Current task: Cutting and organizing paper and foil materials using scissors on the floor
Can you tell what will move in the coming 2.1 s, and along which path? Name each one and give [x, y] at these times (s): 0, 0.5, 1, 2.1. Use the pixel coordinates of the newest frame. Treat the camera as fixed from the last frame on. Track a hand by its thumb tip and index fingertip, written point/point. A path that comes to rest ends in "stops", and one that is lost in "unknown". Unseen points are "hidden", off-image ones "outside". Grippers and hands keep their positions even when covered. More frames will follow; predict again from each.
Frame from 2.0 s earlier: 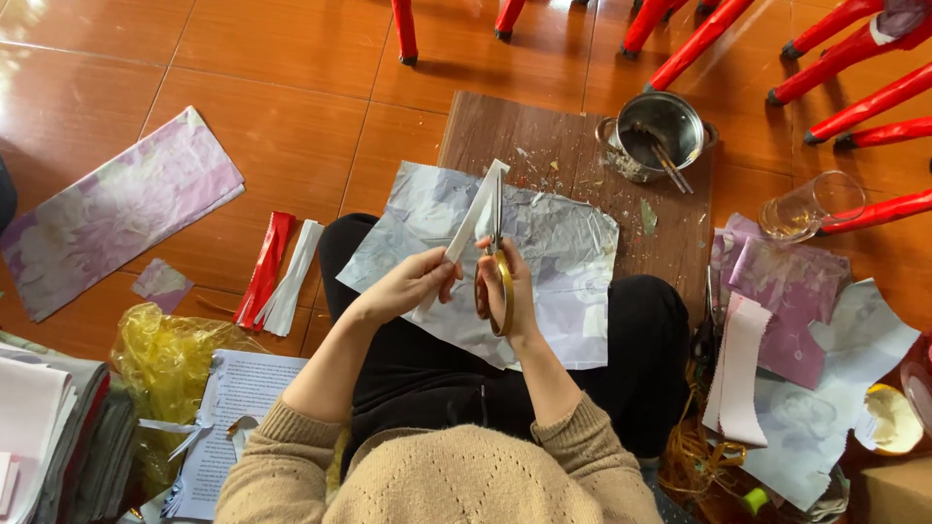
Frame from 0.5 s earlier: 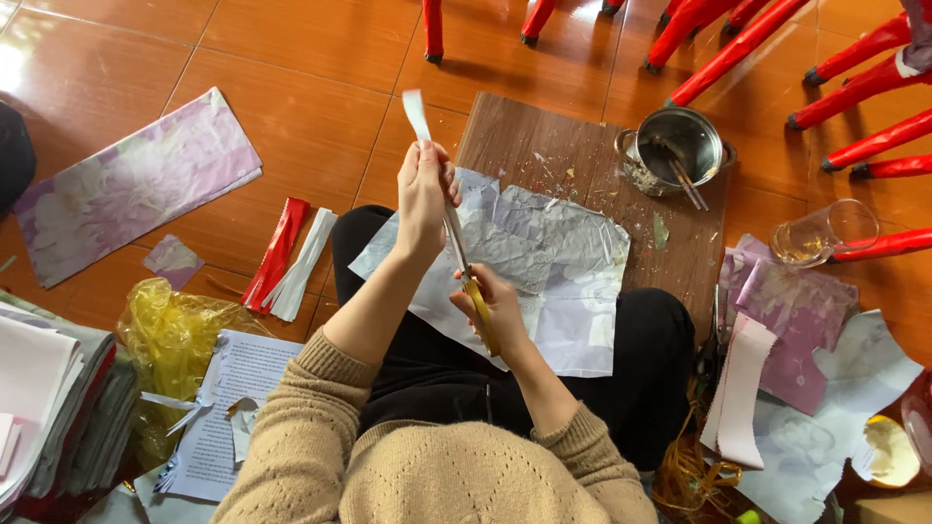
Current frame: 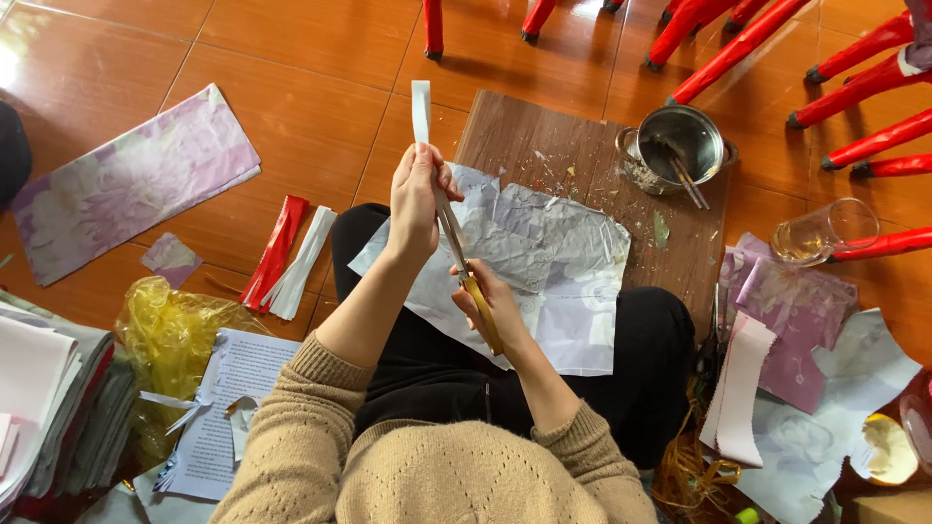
folded white paper strip: [424, 134] [434, 156] [453, 178] [475, 221]
left hand: [421, 143]/[442, 162] [426, 144]/[445, 160] [445, 159]/[461, 178] [472, 201]/[466, 202]

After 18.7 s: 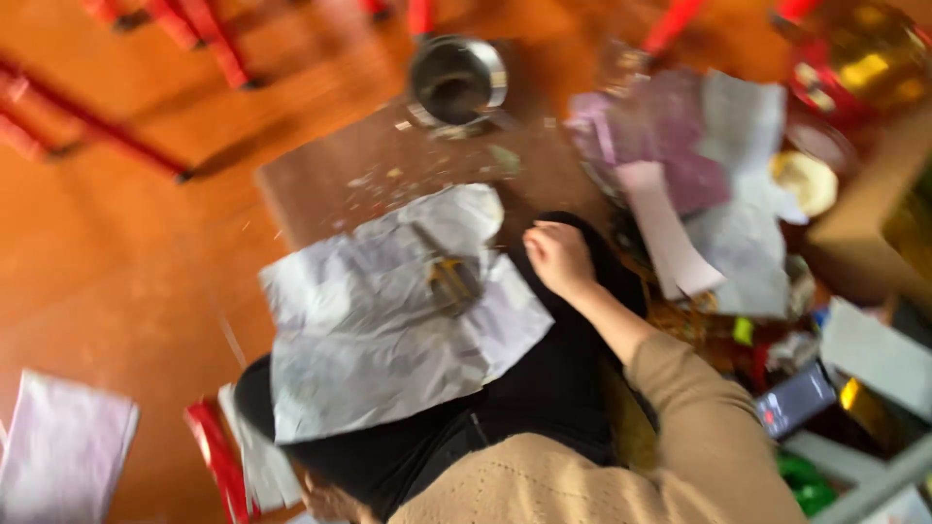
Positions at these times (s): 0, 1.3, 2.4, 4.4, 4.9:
gold-handled scissors: [446, 272] [446, 272] [455, 278] [438, 265] [556, 210]
left hand: [328, 491]/[305, 491] [292, 480]/[270, 482] [264, 451]/[262, 439] unknown
right hand: [531, 242]/[527, 241] [543, 228]/[542, 224] [482, 310]/[481, 307] [446, 278]/[448, 273] [569, 241]/[573, 217]

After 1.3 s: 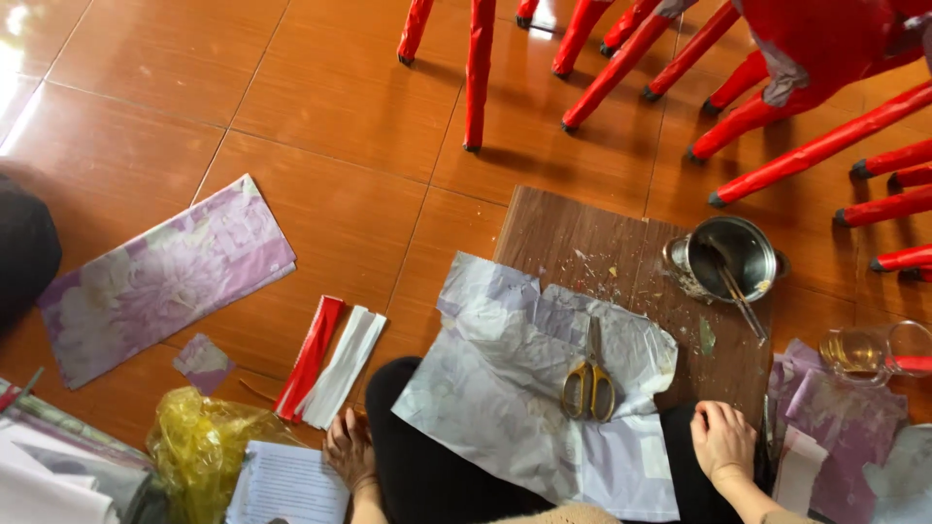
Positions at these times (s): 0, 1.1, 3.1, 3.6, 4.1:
gold-handled scissors: [591, 376] [593, 387] [567, 354] [728, 417] [729, 396]
left hand: [359, 420]/[347, 407] [387, 392]/[388, 381] unknown
right hand: [696, 416]/[696, 412] [605, 435]/[603, 431] [574, 374]/[579, 372] [737, 458]/[751, 442] [742, 433]/[744, 422]

